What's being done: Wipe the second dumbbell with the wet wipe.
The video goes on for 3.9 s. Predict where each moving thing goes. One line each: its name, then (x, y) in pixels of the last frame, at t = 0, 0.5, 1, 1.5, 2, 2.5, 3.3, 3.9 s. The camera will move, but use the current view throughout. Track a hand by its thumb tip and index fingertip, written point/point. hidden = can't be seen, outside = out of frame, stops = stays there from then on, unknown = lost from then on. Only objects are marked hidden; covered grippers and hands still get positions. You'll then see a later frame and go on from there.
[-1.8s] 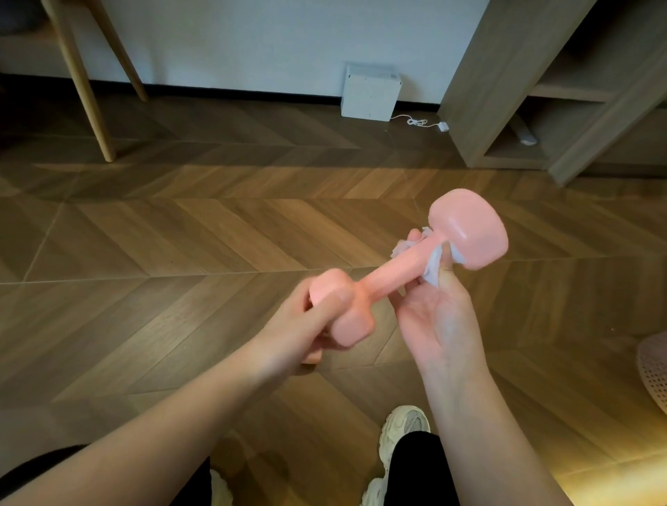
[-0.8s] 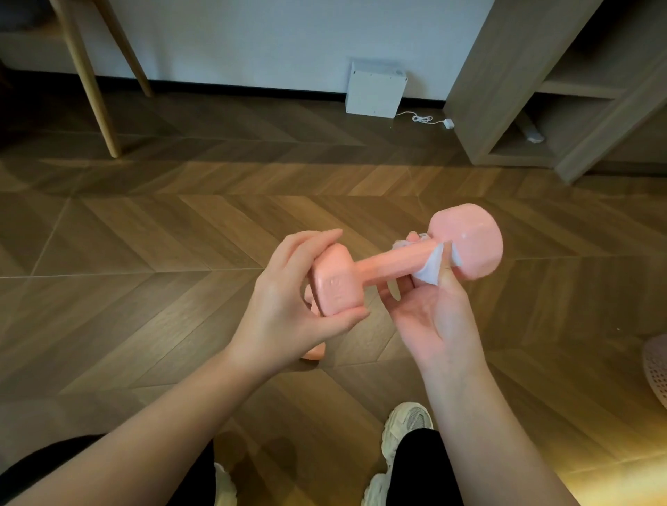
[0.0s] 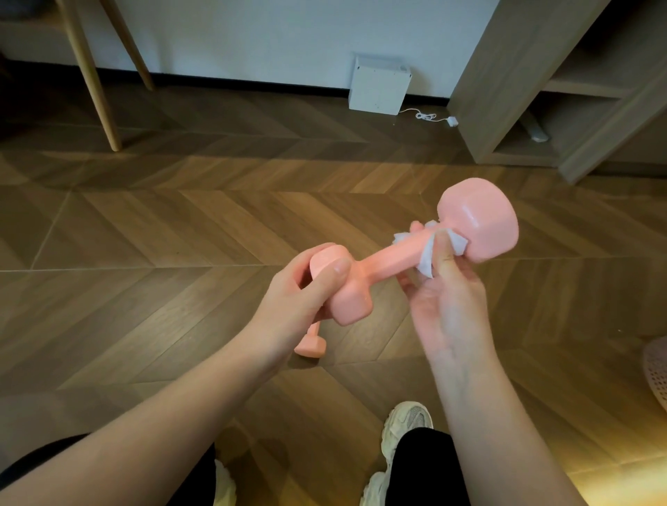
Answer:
pink dumbbell: (404, 254) (407, 235) (399, 262) (399, 246) (408, 252) (399, 240) (401, 245) (393, 261)
white wet wipe: (430, 250) (378, 268) (426, 251) (386, 262) (436, 247) (379, 263) (378, 267) (416, 243)
left hand: (346, 265)/(348, 256) (326, 242)/(370, 268) (329, 262)/(369, 307) (324, 257)/(362, 290) (350, 265)/(353, 264) (326, 243)/(366, 301) (325, 247)/(359, 294) (332, 262)/(374, 315)
right hand: (433, 235)/(427, 220) (368, 266)/(365, 249) (428, 244)/(412, 222) (382, 259)/(375, 240) (438, 235)/(435, 217) (370, 254)/(369, 241) (366, 263)/(363, 242) (409, 242)/(404, 224)

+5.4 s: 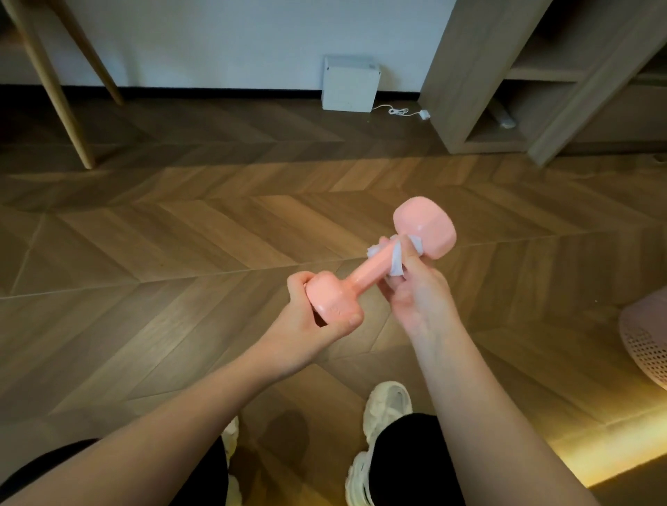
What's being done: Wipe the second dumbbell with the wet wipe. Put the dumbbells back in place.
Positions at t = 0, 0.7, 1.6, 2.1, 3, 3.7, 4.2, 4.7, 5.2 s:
pink dumbbell: (377, 266) (353, 332) (337, 316) (353, 302) (490, 135) (465, 138) (436, 143) stops
pink dumbbell: hidden (306, 318) (303, 326) (316, 307) (450, 118) (438, 141) (419, 145) (419, 147) (424, 140)
white wet wipe: (397, 256) (353, 312) (348, 315) (365, 303) (503, 134) (474, 133) (442, 137) stops
left hand: (365, 317)/(320, 277) (307, 314)/(301, 321) (309, 314)/(304, 315) (324, 295)/(320, 295) (459, 107)/(459, 108) (445, 131)/(441, 134) (423, 136)/(421, 138) (424, 138)/(421, 141) (434, 140)/(426, 137)
right hand: (396, 240)/(389, 241) (346, 313)/(351, 315) (334, 316)/(342, 315) (348, 304)/(351, 309) (489, 128)/(490, 144) (469, 130)/(468, 137) (437, 138)/(437, 145) (439, 137)/(440, 144) (448, 141)/(444, 138)

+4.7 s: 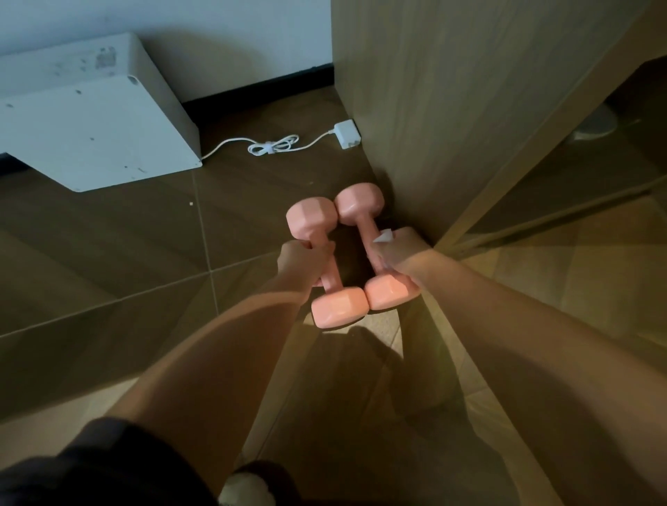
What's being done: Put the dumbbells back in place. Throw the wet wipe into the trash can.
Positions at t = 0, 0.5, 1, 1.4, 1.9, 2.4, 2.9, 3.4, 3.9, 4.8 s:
pink dumbbell: (373, 244) (373, 245) (376, 236) (379, 224) (378, 221) (378, 222) (378, 222) (378, 222) (378, 222) hidden
pink dumbbell: (326, 262) (326, 262) (328, 248) (331, 234) (331, 231) (331, 237) (331, 237) (331, 237) (331, 237) hidden
white wet wipe: (384, 237) (394, 251) (401, 281) (401, 273) (402, 269) (490, 315) hidden hidden hidden hidden
left hand: (331, 242)/(326, 251) (347, 281)/(330, 250) (356, 304)/(356, 273) (360, 288)/(356, 254) (358, 288)/(356, 255) (350, 315)/(340, 275) unknown
right hand: (375, 234)/(379, 256) (395, 265)/(387, 243) (399, 289)/(383, 259) (408, 273)/(398, 254) (409, 277)/(397, 252) (479, 281)/(464, 281) unknown

